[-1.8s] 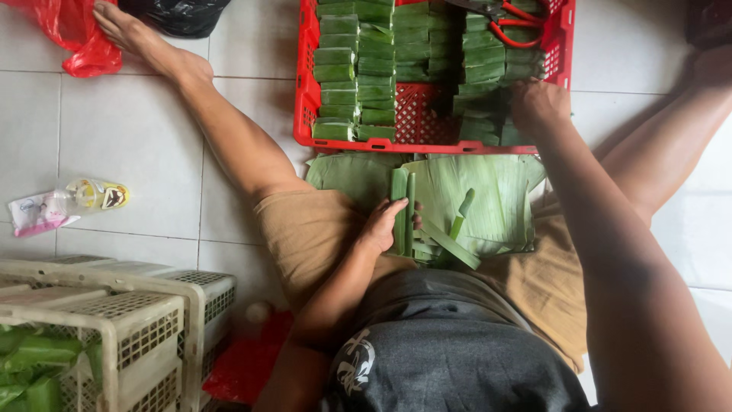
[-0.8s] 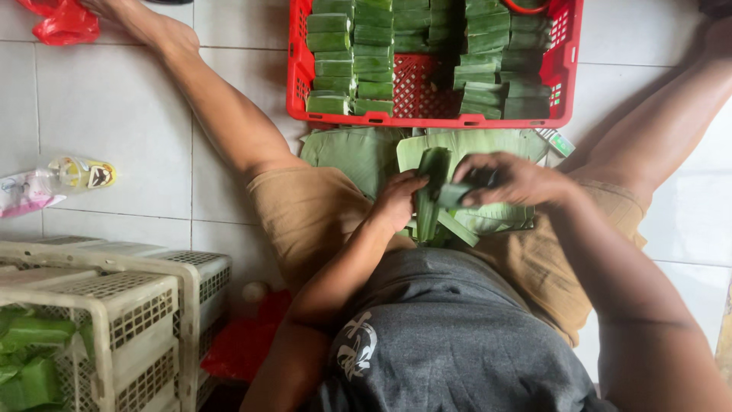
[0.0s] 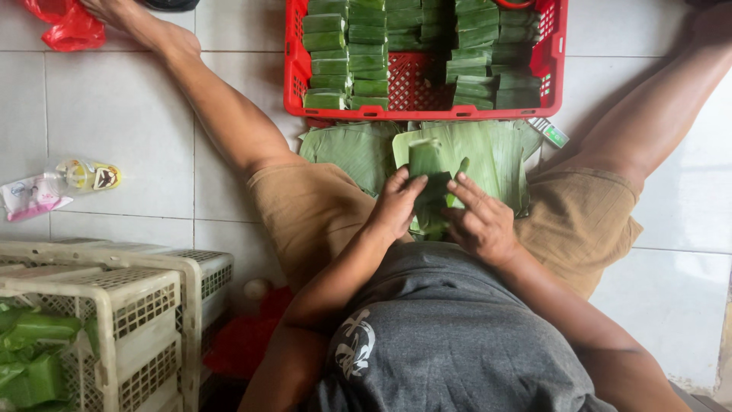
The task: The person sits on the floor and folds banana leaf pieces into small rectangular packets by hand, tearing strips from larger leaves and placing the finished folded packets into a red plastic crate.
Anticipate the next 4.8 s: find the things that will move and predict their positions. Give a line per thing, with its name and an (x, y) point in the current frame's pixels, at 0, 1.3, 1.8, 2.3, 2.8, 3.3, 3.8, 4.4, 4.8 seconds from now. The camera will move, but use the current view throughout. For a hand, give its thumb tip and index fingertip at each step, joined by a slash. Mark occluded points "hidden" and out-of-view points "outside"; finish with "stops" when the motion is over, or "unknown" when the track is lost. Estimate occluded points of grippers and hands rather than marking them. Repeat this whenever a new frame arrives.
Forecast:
dark green banana leaf strip: (427, 169) (409, 200) (443, 197) (449, 193) (421, 181) hidden hidden hidden hidden
small folded banana leaf packet: (435, 197) (414, 208) (443, 197) (449, 193) (421, 181) hidden hidden hidden hidden
bright green banana leaf sheet: (471, 160) (471, 160) (443, 165) (425, 172) (404, 194) (399, 203) (382, 205) (381, 221) (368, 226)
left hand: (425, 178)/(430, 171) (419, 212)/(413, 208) (399, 163)/(382, 152) (383, 160)/(388, 160) (381, 179)/(393, 175) (406, 201)/(408, 197) (404, 202)/(394, 170) (394, 207)/(395, 186) (387, 213)/(392, 187)
right hand: (450, 219)/(449, 211) (425, 222)/(423, 196) (446, 203)/(448, 179) (451, 197)/(454, 181) (417, 187)/(428, 177) (422, 200)/(419, 189) (391, 218)/(402, 185) (416, 203)/(416, 185) (409, 211)/(415, 210)

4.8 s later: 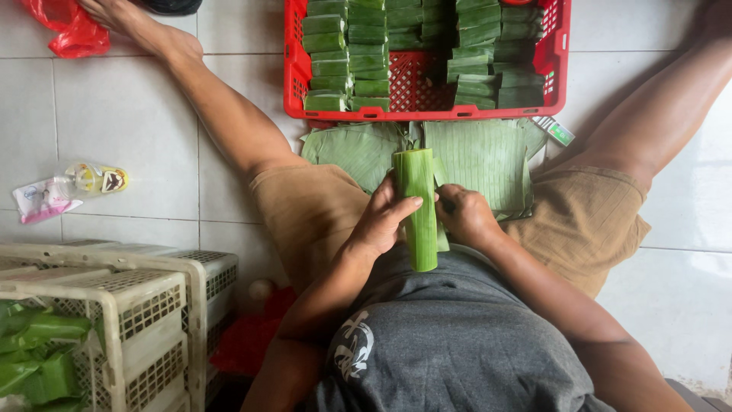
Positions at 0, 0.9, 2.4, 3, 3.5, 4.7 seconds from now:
bright green banana leaf sheet: (419, 208) (433, 222) (440, 223) (413, 235) (410, 237) (429, 161)
left hand: (416, 202)/(420, 176) (422, 184)/(428, 178) (427, 177)/(441, 184) (433, 193)/(430, 196) (436, 196)/(431, 196) (439, 170)/(428, 149)
right hand: (434, 201)/(440, 200) (441, 179)/(440, 181) (457, 181)/(455, 181) (441, 230)/(449, 193) (434, 230)/(447, 197) (457, 197)/(456, 183)

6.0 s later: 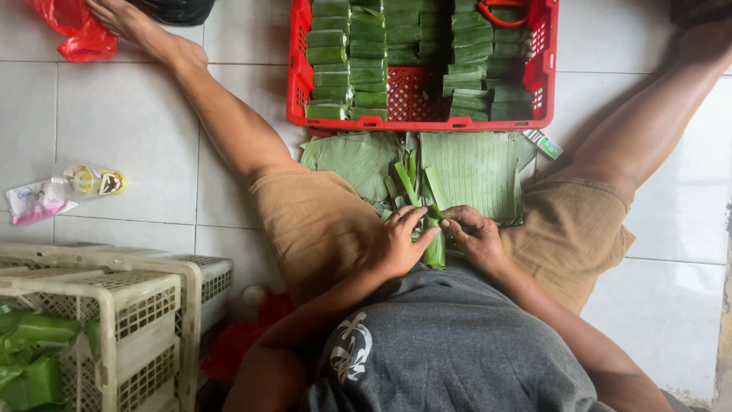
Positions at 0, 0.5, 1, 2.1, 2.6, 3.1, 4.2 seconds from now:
bright green banana leaf sheet: (433, 240) (436, 235) (417, 233) (328, 204) hidden hidden hidden
small teal stapler: hidden hidden (445, 228) (447, 218) (449, 210) (464, 203) hidden
pale green banana leaf strip: hidden hidden hidden hidden hidden (358, 160) (425, 191)
left hand: (435, 227)/(424, 210) (434, 207)/(439, 212) (419, 205)/(423, 207) (309, 189)/(333, 185) (206, 202)/(203, 183) (365, 169)/(364, 164) (419, 192)/(427, 180)
right hand: (445, 225)/(441, 217) (448, 209)/(447, 209) (431, 237)/(441, 196) (434, 224)/(444, 204) (438, 214)/(445, 202) (448, 200)/(450, 197) (431, 199)/(424, 201)

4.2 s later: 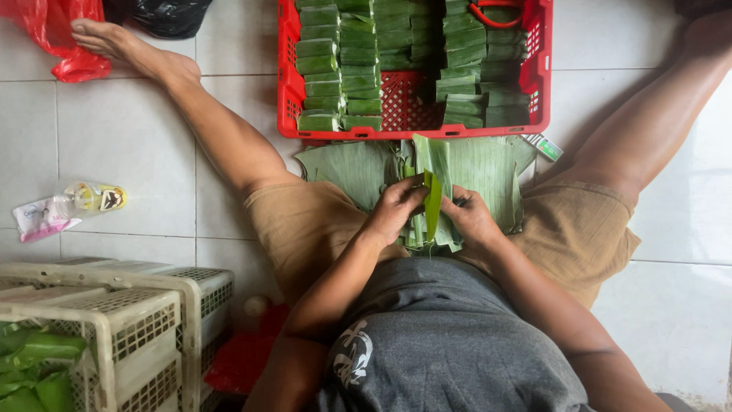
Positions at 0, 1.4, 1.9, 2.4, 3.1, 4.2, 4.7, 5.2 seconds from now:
pale green banana leaf strip: (430, 189) (413, 202) (428, 184) (419, 160) (432, 173) (459, 185) (468, 168) (463, 172)
small folded banana leaf packet: (506, 116) (520, 129) (435, 207) (428, 191) (433, 195) (459, 184) (468, 168) (463, 172)
left hand: (425, 189)/(432, 177) (405, 196)/(408, 203) (419, 185)/(424, 186) (423, 184)/(427, 174) (431, 190)/(433, 190) (435, 182)/(425, 165) (415, 204)/(407, 205) (412, 173)/(408, 176)
right hand: (437, 197)/(430, 199) (524, 133)/(522, 112) (449, 216)/(447, 198) (451, 222)/(445, 207) (440, 221)/(437, 204) (457, 194)/(459, 185) (462, 173)/(466, 165) (458, 175)/(461, 165)

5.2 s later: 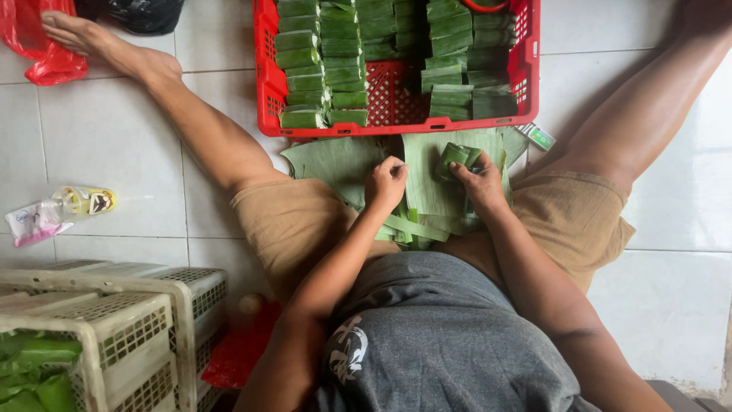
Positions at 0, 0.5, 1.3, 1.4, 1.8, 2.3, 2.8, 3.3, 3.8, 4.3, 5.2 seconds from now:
ribbed green banana leaf sheet: (444, 185) (438, 184) (398, 219) (398, 218) (385, 212) (386, 216) (387, 240) (377, 243) (358, 268) (376, 258) (377, 255)
left hand: (407, 164)/(403, 167) (418, 159)/(417, 160) (428, 197)/(430, 181) (429, 198)/(432, 185) (424, 188)/(426, 178) (422, 189)/(426, 174) (430, 202)/(427, 177) (417, 185)/(421, 182) (415, 190)/(421, 183) (418, 181)/(424, 178) (420, 175)/(431, 185)
right hand: (453, 165)/(457, 154) (460, 163)/(464, 149) (431, 192)/(426, 183) (434, 191)/(429, 191) (434, 194)/(431, 176) (431, 197)/(436, 174) (433, 184)/(435, 177) (435, 181)/(437, 183) (425, 199)/(431, 185) (434, 194)/(432, 186) (440, 210)/(440, 193)

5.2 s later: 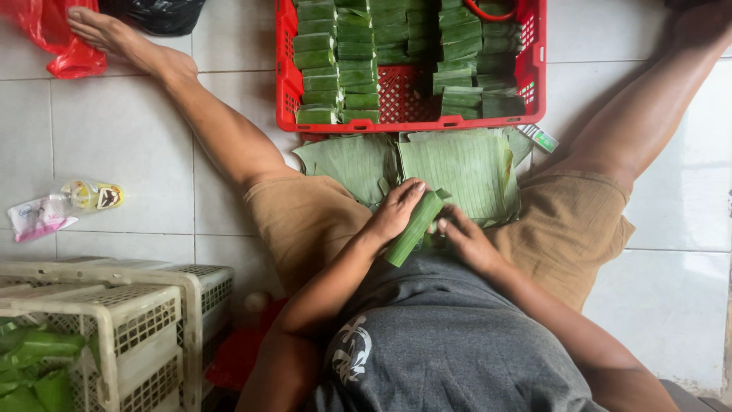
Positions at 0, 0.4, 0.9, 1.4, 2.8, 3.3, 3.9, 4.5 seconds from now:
small teal stapler: hidden (442, 222) (436, 229) (451, 210) hidden hidden hidden hidden
ribbed green banana leaf sheet: (415, 228) (406, 240) (399, 252) (407, 237) (432, 246) (434, 239) (434, 241) (418, 221)
left hand: (421, 185)/(432, 194) (426, 202)/(425, 202) (428, 214)/(426, 214) (429, 202)/(438, 203) (425, 223)/(431, 218) (420, 216)/(427, 215) (432, 218)/(428, 212) (412, 192)/(421, 197)
right hand: (440, 219)/(439, 203) (430, 237)/(439, 199) (427, 239)/(442, 224) (441, 218)/(440, 190) (442, 225)/(441, 215) (444, 229)/(440, 220) (442, 218)/(441, 212) (436, 221)/(434, 204)

